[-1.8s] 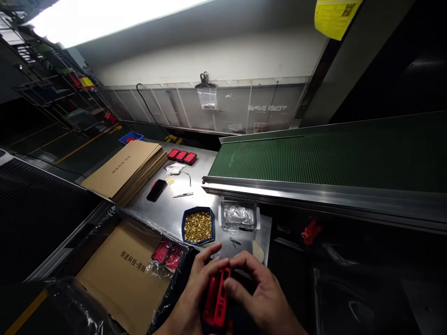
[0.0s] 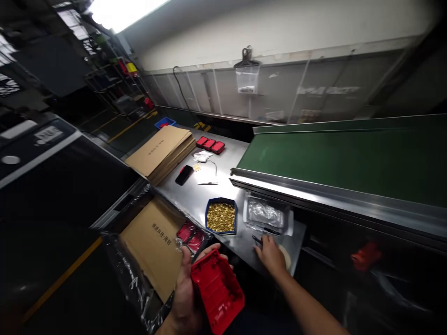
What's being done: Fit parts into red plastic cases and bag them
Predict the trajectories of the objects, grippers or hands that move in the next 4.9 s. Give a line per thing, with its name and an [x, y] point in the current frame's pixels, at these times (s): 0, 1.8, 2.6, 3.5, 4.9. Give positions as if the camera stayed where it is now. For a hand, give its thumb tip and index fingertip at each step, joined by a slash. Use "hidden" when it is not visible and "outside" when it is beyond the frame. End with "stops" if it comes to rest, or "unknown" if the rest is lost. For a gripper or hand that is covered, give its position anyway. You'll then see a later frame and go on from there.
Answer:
red and black plastic case: [217, 290] hidden [207, 309] [214, 311] [247, 322]
small metal clippers: [257, 241] [203, 299] [204, 302] [206, 296] [256, 266]
right hand: [257, 246]/[259, 242] [210, 306]/[202, 298] [206, 312]/[201, 307] [216, 305]/[209, 288] [265, 265]/[253, 284]

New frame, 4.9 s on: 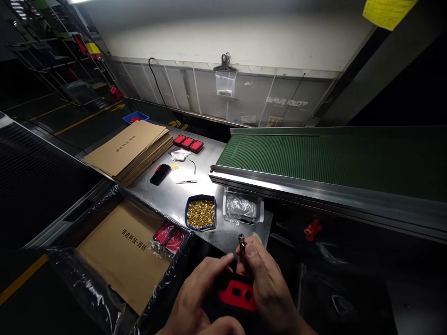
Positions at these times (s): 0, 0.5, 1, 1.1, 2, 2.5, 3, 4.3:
red and black plastic case: [237, 292] [238, 269] [247, 279] [247, 280] [248, 299] [242, 294] [238, 295] [214, 281]
small metal clippers: [242, 245] [268, 248] [278, 240] [277, 239] [267, 239] [281, 240] [271, 276] [241, 256]
left hand: [237, 315]/[233, 261] [231, 294]/[219, 260] [228, 282]/[225, 295] [228, 282]/[224, 296] unknown
right hand: [250, 242]/[240, 262] [281, 241]/[261, 251] [291, 235]/[265, 251] [290, 234]/[264, 251] [283, 232]/[256, 244] [282, 241]/[266, 239] [252, 306]/[244, 268] [235, 254]/[239, 256]

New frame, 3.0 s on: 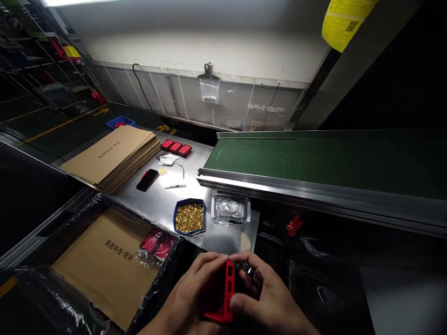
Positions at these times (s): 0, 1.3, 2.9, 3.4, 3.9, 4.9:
red and black plastic case: [220, 292] [200, 283] hidden [273, 237] [224, 264] [174, 259]
small metal clippers: [248, 270] [229, 257] hidden [227, 239] stops
left hand: outside/[230, 261] [194, 261]/[193, 275] unknown
right hand: [231, 300]/[227, 266] [224, 256]/[228, 257] [291, 212]/[289, 214] [295, 214]/[292, 219] unknown

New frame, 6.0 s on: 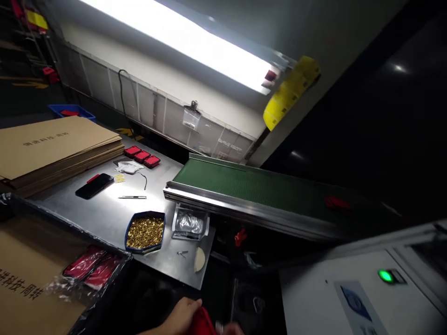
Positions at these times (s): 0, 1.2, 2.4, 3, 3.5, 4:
red and black plastic case: [203, 323] outside outside outside outside outside
clear plastic bag: [219, 329] outside outside outside outside outside
left hand: [206, 300]/[196, 316] outside outside outside outside outside
right hand: [220, 293]/[219, 309] outside outside outside outside outside

